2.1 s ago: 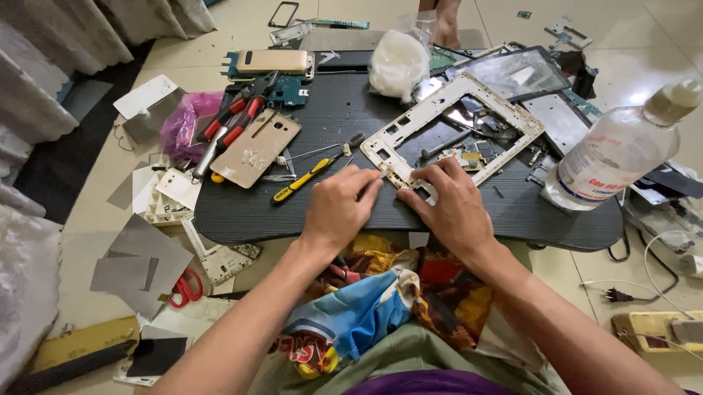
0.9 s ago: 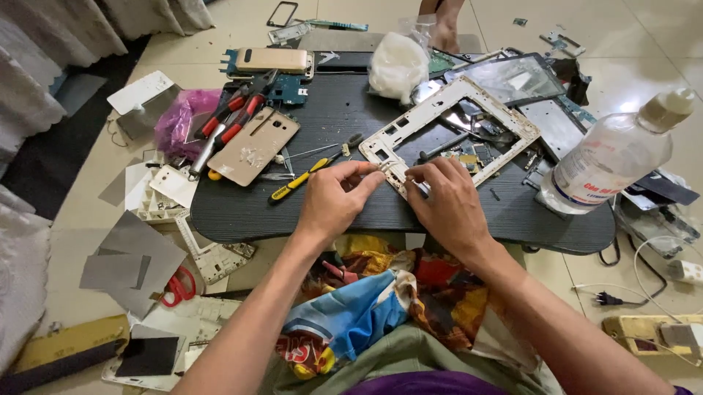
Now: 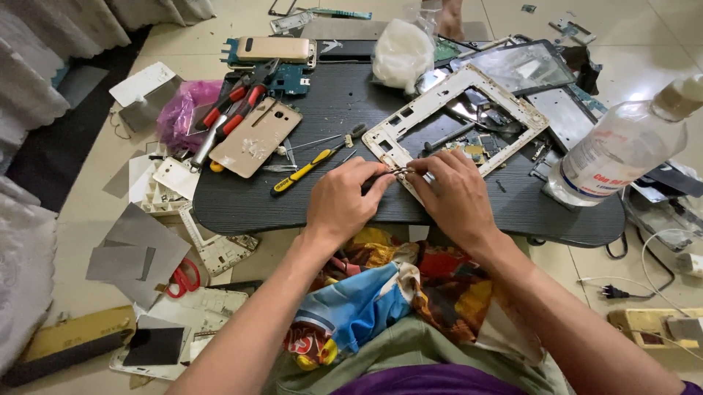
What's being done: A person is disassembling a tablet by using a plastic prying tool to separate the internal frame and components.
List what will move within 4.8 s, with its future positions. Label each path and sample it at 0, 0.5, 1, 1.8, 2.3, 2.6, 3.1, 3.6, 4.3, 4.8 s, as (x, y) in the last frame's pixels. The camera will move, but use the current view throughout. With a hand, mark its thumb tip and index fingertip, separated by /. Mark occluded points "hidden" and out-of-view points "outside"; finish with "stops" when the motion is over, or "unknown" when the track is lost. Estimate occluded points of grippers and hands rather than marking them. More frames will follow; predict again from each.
thin metal pry tool: (395, 172) (386, 170) (392, 177) (382, 162) (393, 178) (392, 175) (386, 171) (384, 168) (389, 175) (391, 177)
left hand: (388, 179)/(387, 174) (382, 175)/(378, 176) (382, 178)/(374, 187) (380, 169)/(377, 170) (387, 182)/(384, 182) (386, 182)/(382, 180) (381, 177)/(377, 177) (381, 172)/(376, 176) (383, 182)/(379, 182) (383, 183)/(380, 183)

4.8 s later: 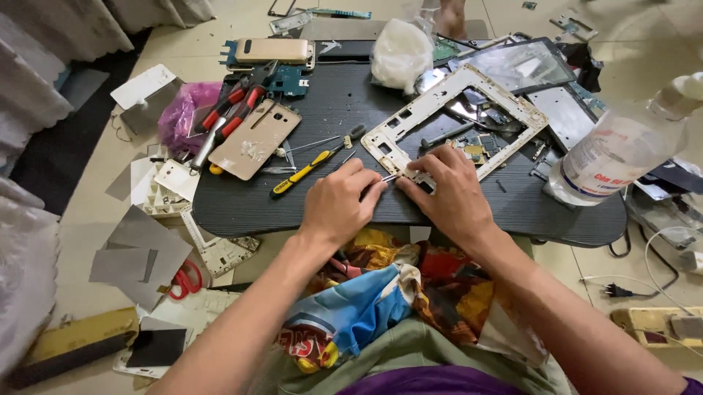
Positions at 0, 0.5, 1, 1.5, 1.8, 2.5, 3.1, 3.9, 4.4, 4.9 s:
thin metal pry tool: (389, 178) (388, 179) (387, 182) (382, 176) (374, 167) (389, 177) (388, 181) (385, 174) stops
left hand: (381, 184)/(378, 184) (382, 186)/(378, 186) (380, 189)/(377, 188) (377, 183)/(374, 186) (370, 174)/(368, 176) (380, 184)/(375, 186) (379, 188)/(374, 191) (381, 181)/(377, 183) (378, 177)/(375, 180) (377, 174)/(377, 181)

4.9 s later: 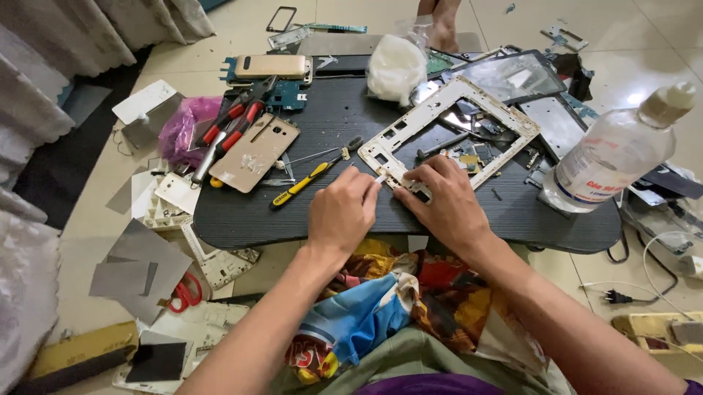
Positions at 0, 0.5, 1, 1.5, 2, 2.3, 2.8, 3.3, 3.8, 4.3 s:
thin metal pry tool: (380, 179) (380, 181) (377, 183) (381, 184) (375, 176) (388, 187) (385, 186) (381, 181) (381, 183) (393, 186)
left hand: (375, 183)/(375, 190) (378, 187)/(373, 190) (375, 190)/(371, 192) (378, 190)/(373, 191) (371, 180)/(371, 185) (381, 193)/(377, 197) (380, 193)/(377, 195) (377, 187)/(374, 191) (374, 190)/(372, 195) (381, 196)/(382, 198)

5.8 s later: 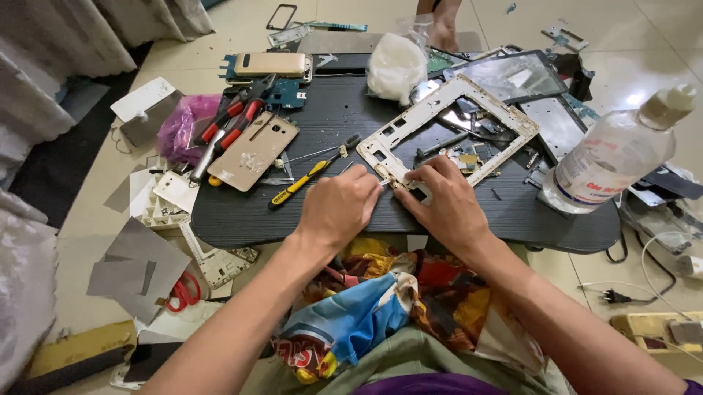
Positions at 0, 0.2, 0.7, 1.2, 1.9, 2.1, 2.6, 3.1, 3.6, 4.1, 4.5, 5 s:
left hand: (375, 187)/(369, 192) (377, 185)/(373, 190) (368, 183)/(364, 187) (374, 186)/(373, 193) (379, 179)/(377, 186) (380, 185)/(383, 194) (385, 185)/(377, 191) (388, 187)/(380, 195) (384, 186)/(380, 196) (386, 191)/(383, 199) (379, 193)/(375, 198) (376, 196)/(373, 203)

